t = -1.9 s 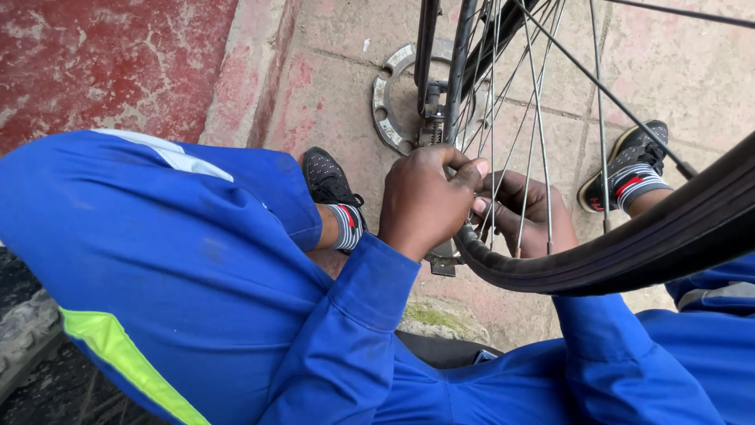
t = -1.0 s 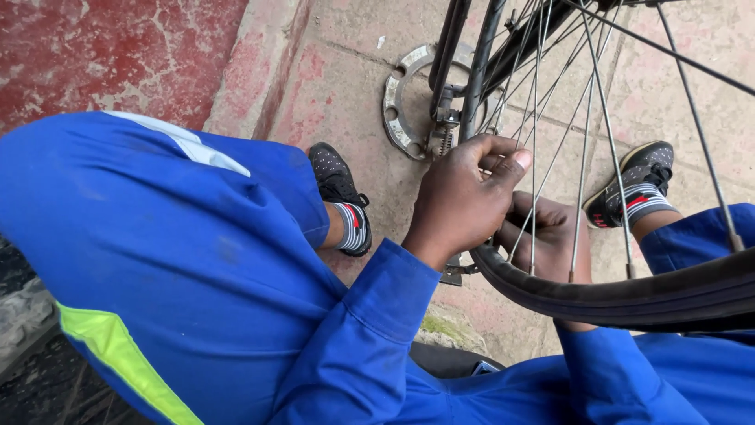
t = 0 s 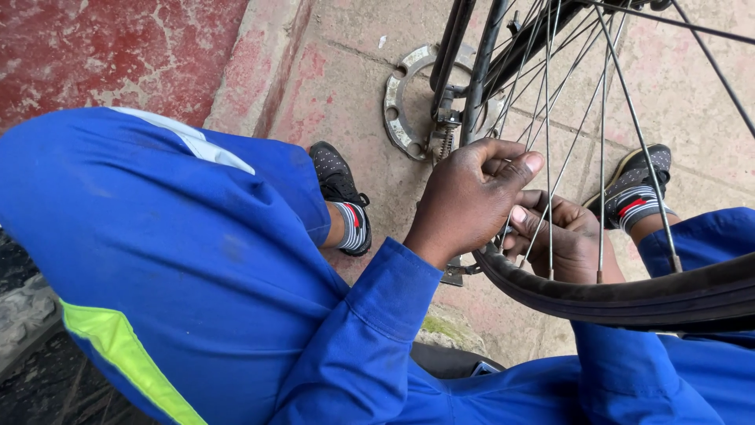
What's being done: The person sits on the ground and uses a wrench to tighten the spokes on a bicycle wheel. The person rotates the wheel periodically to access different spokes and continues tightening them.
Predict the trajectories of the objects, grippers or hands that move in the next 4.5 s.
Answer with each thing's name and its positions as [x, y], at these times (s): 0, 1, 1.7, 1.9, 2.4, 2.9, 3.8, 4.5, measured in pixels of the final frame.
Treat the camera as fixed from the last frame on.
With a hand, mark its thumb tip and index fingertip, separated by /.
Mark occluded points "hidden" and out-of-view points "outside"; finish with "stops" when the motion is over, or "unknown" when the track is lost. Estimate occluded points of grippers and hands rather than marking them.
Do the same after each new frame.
black spoked bicycle wheel: [590, 153] [612, 148] [627, 160] [630, 159] [607, 145] [638, 152] [663, 176] [611, 161]
round metal spoke wrench: [505, 234] [504, 235] [514, 234] [514, 234] [513, 234] [512, 234] [499, 219] [497, 233]
left hand: [531, 166]/[524, 160] [545, 156]/[522, 182] [529, 171]/[514, 214] [535, 172]/[523, 207] [537, 175]/[493, 219] [545, 173]/[503, 202] [541, 139]/[522, 170] [494, 168]/[500, 156]
right hand: [523, 211]/[515, 201] [501, 223]/[509, 199] [499, 221]/[500, 210] [494, 218]/[499, 212] [510, 227]/[508, 210] [505, 230]/[511, 211] [501, 223]/[504, 211] [518, 225]/[517, 205]

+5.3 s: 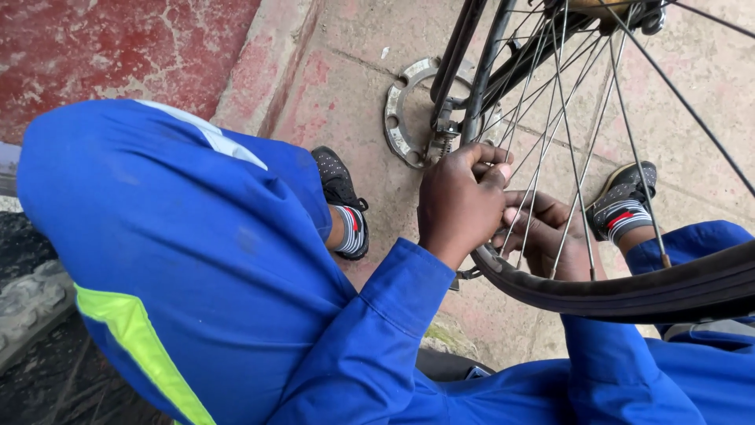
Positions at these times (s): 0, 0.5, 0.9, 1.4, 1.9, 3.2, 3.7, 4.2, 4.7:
black spoked bicycle wheel: [590, 159] [595, 156] [616, 163] [631, 158] [628, 153] [605, 192] [606, 188] [616, 174] [622, 179]
left hand: [503, 175]/[511, 165] [503, 174]/[512, 163] [498, 176]/[506, 165] [505, 177]/[511, 170] [507, 177]/[512, 170] [511, 170]/[493, 195] [510, 174]/[503, 186] stops
right hand: [510, 212]/[505, 202] [522, 213]/[509, 202] [499, 220]/[506, 211] [502, 233]/[506, 217] [501, 230]/[502, 218] [483, 228]/[491, 217] [505, 217]/[500, 207] [497, 218]/[503, 211] [497, 221]/[498, 211]

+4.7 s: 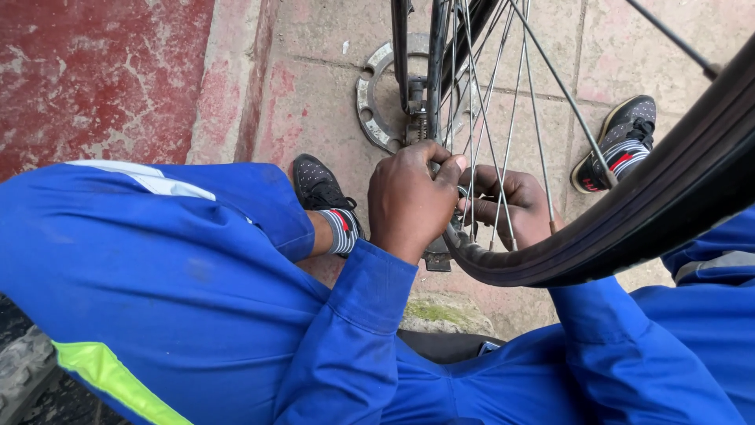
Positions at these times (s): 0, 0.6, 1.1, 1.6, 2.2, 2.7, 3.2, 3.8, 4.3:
black spoked bicycle wheel: [560, 136] [561, 122] [560, 121] [560, 121] [556, 123] [551, 124] [542, 125] [538, 121] [560, 115]
round metal spoke wrench: [462, 201] [460, 204] [452, 198] [457, 201] [455, 200] [478, 188] [466, 203] [463, 217] [457, 216]
left hand: [453, 166]/[448, 170] [456, 172]/[451, 177] [448, 155]/[428, 170] [452, 166]/[446, 183] [448, 150]/[440, 153] [458, 154]/[462, 159] [458, 160]/[466, 160] [455, 198]/[442, 190] [436, 229]/[447, 201]
right hand: [454, 203]/[453, 192] [458, 201]/[460, 200] [458, 203]/[455, 183] [456, 197]/[464, 189] [451, 217]/[459, 195] [476, 188]/[483, 170] [462, 213]/[464, 187] [460, 210]/[463, 195] [459, 213]/[451, 204]

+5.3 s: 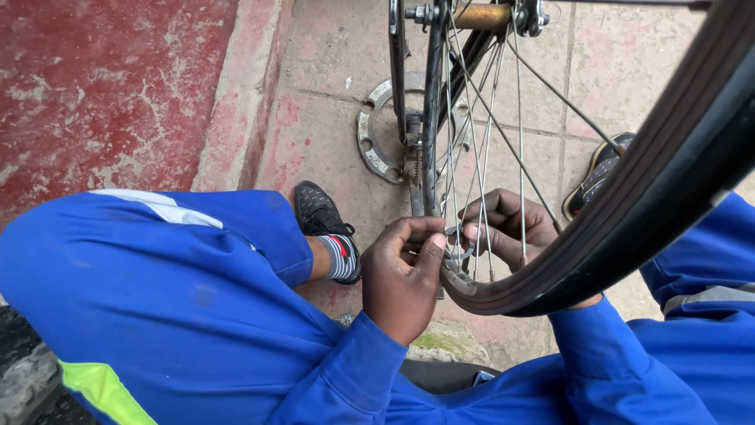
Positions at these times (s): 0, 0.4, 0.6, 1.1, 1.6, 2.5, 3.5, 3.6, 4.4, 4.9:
black spoked bicycle wheel: [549, 153] [555, 146] [554, 149] [536, 146] [532, 142] [536, 144] [538, 164] stops
round metal spoke wrench: [457, 241] [455, 238] [457, 238] [453, 242] [452, 236] [456, 229] [462, 239] [472, 227] [463, 228] [463, 226]
left hand: [436, 239]/[443, 226] [455, 240]/[451, 216] [457, 241]/[456, 220] [439, 238]/[451, 219] [442, 230]/[447, 223] [459, 188]/[450, 186] [450, 194]/[452, 192] [454, 196]/[455, 194] stops
right hand: [471, 230]/[466, 219] [460, 248]/[458, 215] [460, 242]/[464, 219] [470, 235]/[471, 221] [478, 243]/[479, 199] [457, 242]/[464, 235] [474, 243]/[479, 215] [483, 221]/[486, 207] [467, 236]/[467, 209] [458, 238]/[466, 226]

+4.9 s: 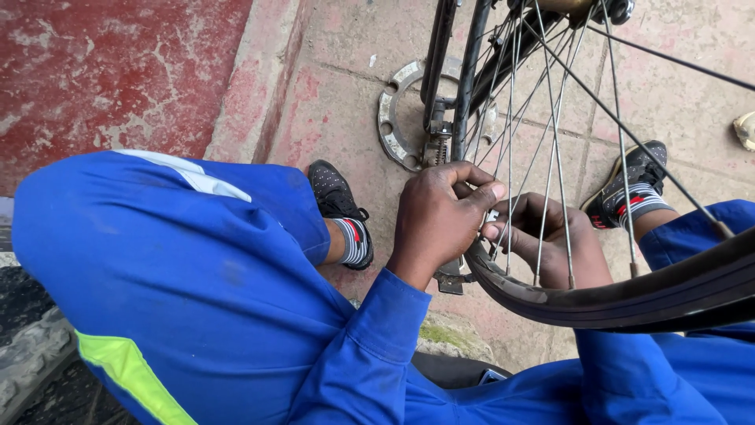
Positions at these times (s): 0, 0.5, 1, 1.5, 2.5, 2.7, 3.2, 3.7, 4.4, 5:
black spoked bicycle wheel: [584, 159] [586, 161] [617, 139] [622, 145] [613, 140] [619, 138] [616, 147] [608, 154] [583, 157] [581, 162]
round metal spoke wrench: [491, 222] [488, 227] [487, 231] [488, 233] [486, 231] [488, 230] [489, 235] [487, 230] [503, 210] [497, 231]
left hand: [492, 192]/[493, 190] [494, 194]/[494, 192] [492, 194]/[474, 218] [493, 197]/[478, 207] [484, 196]/[471, 212] [486, 194]/[473, 209] [482, 188]/[482, 200] [483, 193]/[478, 205] [470, 189]/[471, 174] [482, 195]/[496, 185]
right hand: [485, 234]/[493, 222] [493, 233]/[482, 217] [496, 243]/[493, 243] [487, 239]/[481, 230] [490, 244]/[501, 228] [492, 242]/[498, 233] [492, 237]/[494, 238] [489, 246]/[481, 229] [515, 209]/[518, 191] [508, 239]/[506, 216]

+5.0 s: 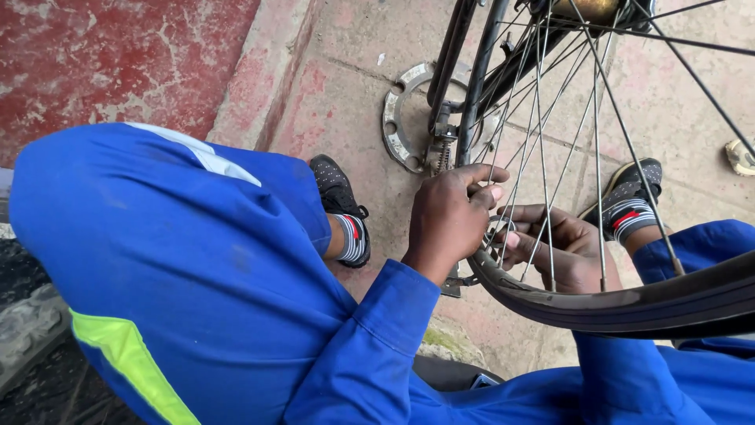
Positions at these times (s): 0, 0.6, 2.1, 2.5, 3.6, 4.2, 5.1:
black spoked bicycle wheel: [590, 165] [596, 166] [480, 135] [493, 150] [575, 181] [578, 181] [580, 174]
left hand: [490, 193]/[504, 184] [493, 198]/[505, 187] [512, 187]/[517, 207] [507, 197]/[508, 203] [493, 187]/[489, 187] [493, 195]/[494, 196] [493, 196]/[491, 197]
right hand: [512, 239]/[511, 217] [503, 240]/[512, 222] [516, 234]/[514, 221] [506, 240]/[499, 232] [499, 230]/[504, 216] [491, 221]/[493, 215] [491, 232]/[504, 215]

